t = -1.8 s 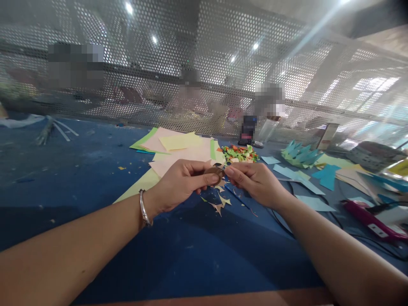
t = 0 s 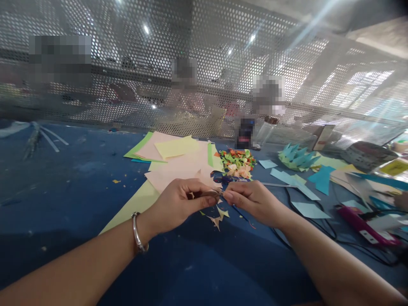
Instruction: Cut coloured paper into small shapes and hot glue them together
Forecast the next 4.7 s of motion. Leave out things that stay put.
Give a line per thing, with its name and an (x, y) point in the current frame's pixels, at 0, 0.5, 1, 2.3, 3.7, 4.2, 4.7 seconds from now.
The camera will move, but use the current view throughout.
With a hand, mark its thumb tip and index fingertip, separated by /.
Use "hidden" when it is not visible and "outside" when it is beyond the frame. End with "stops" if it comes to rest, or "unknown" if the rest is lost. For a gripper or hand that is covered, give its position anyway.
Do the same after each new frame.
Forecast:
small metal thread snips: (221, 193) (221, 195) (224, 191) (228, 184) (228, 194) (222, 194) (224, 193)
brown cardboard disc: (211, 196) (212, 198) (210, 209) (214, 229) stops
pink paper sheet: (178, 171) (178, 171) (178, 171) (196, 175) (168, 170) (144, 182) (144, 182)
left hand: (219, 201)/(222, 200) (221, 204)/(221, 208) (224, 223)/(223, 223) (179, 172)/(181, 174) (164, 173)/(163, 170) unknown
right hand: (223, 194)/(232, 208) (223, 195)/(233, 209) (226, 189)/(239, 206) (224, 190)/(234, 195) (220, 198)/(236, 202) (214, 198)/(228, 202) (215, 196)/(230, 201)

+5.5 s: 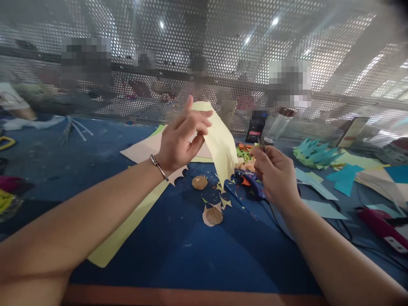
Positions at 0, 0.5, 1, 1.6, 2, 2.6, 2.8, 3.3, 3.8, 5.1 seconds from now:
small metal thread snips: (241, 168) (255, 157) (250, 160) (218, 209) (219, 204) (223, 181) (222, 182) (223, 180) (223, 180) (228, 172)
brown cardboard disc: (214, 216) (214, 216) (214, 216) (215, 215) (214, 206) (211, 192) (211, 193) (212, 191) (212, 191) (209, 174)
yellow paper sheet with scalloped edge: (218, 140) (213, 168) (204, 155) (173, 150) (178, 154) (203, 156) (204, 158) (204, 153) (204, 154) (196, 163)
left hand: (202, 129)/(204, 138) (201, 142)/(190, 137) (204, 163)/(207, 161) (188, 159)/(192, 156) (191, 160)/(198, 159) (204, 173)/(213, 179) (206, 175)/(215, 181) (205, 175)/(216, 179) (205, 175)/(217, 178) (207, 177)/(197, 180)

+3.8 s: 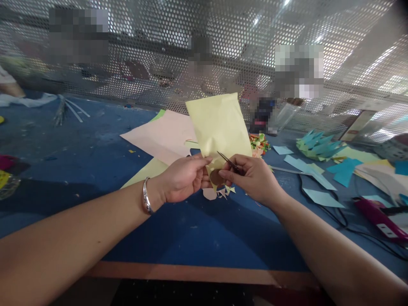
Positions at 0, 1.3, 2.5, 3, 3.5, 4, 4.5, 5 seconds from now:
small metal thread snips: (233, 164) (238, 156) (234, 148) (227, 156) (226, 153) (228, 152) (227, 155) (226, 158)
brown cardboard disc: (217, 177) (216, 159) (208, 145) (215, 152) (215, 152) (216, 151) (215, 153) (214, 156)
yellow paper sheet with scalloped edge: (219, 133) (210, 142) (206, 133) (206, 139) (199, 139) (199, 137) (202, 138) (204, 141)
left hand: (213, 159)/(226, 162) (219, 158)/(208, 161) (213, 143)/(211, 145) (220, 151)/(219, 150) (219, 151)/(217, 146) (221, 150)/(221, 146) (220, 151)/(223, 148) (218, 155)/(219, 147)
right hand: (220, 174)/(225, 175) (226, 160)/(230, 168) (237, 149)/(227, 163) (228, 153)/(226, 171) (228, 152)/(227, 169) (229, 152)/(231, 172) (228, 155)/(230, 176) (226, 157)/(230, 177)

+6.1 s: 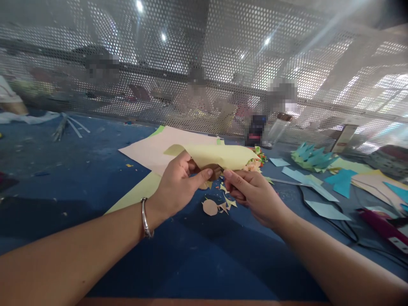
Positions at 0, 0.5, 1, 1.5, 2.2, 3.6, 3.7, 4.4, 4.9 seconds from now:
small metal thread snips: (222, 172) (222, 170) (220, 172) (219, 172) (220, 172) (235, 168) (231, 171) (219, 170) (222, 171)
yellow paper sheet with scalloped edge: (214, 156) (216, 158) (211, 157) (223, 158) (222, 158) (210, 161) (209, 158) (212, 158) (217, 157)
left hand: (219, 169)/(214, 155) (217, 169)/(212, 154) (212, 168)/(204, 151) (218, 175)/(210, 156) (218, 177)/(208, 157) (222, 173)/(216, 171) (219, 170)/(214, 168) (214, 166)/(212, 163) (218, 170)/(216, 164)
right hand: (223, 170)/(230, 192) (223, 170)/(230, 193) (221, 171)/(228, 194) (221, 170)/(228, 194) (222, 173)/(230, 195) (219, 176)/(223, 182) (218, 176)/(222, 185) (221, 170)/(224, 190) (223, 170)/(229, 192)

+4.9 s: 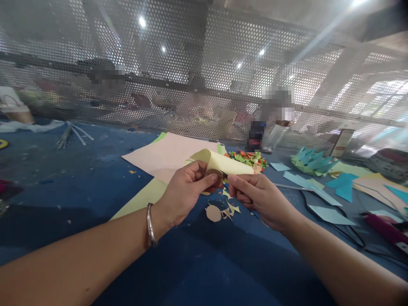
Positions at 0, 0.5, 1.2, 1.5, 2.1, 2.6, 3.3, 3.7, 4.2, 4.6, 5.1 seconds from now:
yellow paper sheet with scalloped edge: (221, 163) (226, 165) (218, 166) (220, 170) (214, 168) (213, 168) (216, 168) (218, 167) (220, 166) stops
left hand: (223, 175)/(220, 170) (226, 178)/(222, 173) (225, 179)/(222, 178) (225, 180)/(222, 177) (224, 181)/(222, 181) (224, 182)/(223, 183) (227, 184)/(226, 184) (228, 184)/(227, 185) (229, 185)/(231, 186) stops
right hand: (228, 175)/(234, 198) (228, 175)/(234, 198) (228, 181)/(237, 200) (227, 180)/(237, 201) (226, 182)/(237, 200) (226, 182)/(238, 199) (227, 182)/(238, 198) (229, 182)/(239, 198) (229, 181)/(245, 197) stops

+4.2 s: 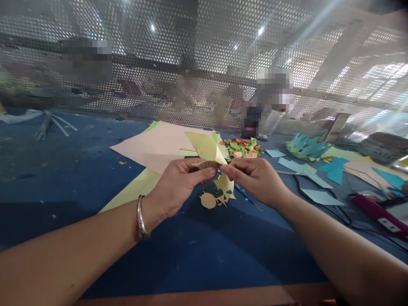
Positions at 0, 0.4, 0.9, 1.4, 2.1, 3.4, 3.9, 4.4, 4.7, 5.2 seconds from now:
small metal thread snips: (221, 167) (221, 168) (221, 167) (221, 164) (236, 164) (224, 164) (224, 166) (223, 167) (221, 169) (221, 171)
brown cardboard disc: (208, 167) (209, 167) (210, 168) (190, 144) (215, 175) (215, 166) (214, 167) (213, 170) (214, 174) (212, 176)
yellow paper sheet with scalloped edge: (210, 151) (212, 152) (212, 151) (219, 198) stops
left hand: (221, 171)/(223, 172) (223, 173)/(225, 172) (223, 173)/(223, 174) (203, 148)/(204, 152) (227, 183)/(216, 193) (225, 172)/(227, 176) (224, 175)/(226, 177) (222, 176)/(226, 178) (221, 180)/(221, 186) (221, 181)/(220, 189)
right hand: (221, 167)/(238, 183) (222, 168)/(239, 184) (223, 168)/(239, 183) (223, 166)/(232, 184) (222, 175)/(224, 173) (226, 162)/(235, 184) (226, 165)/(238, 185) stops

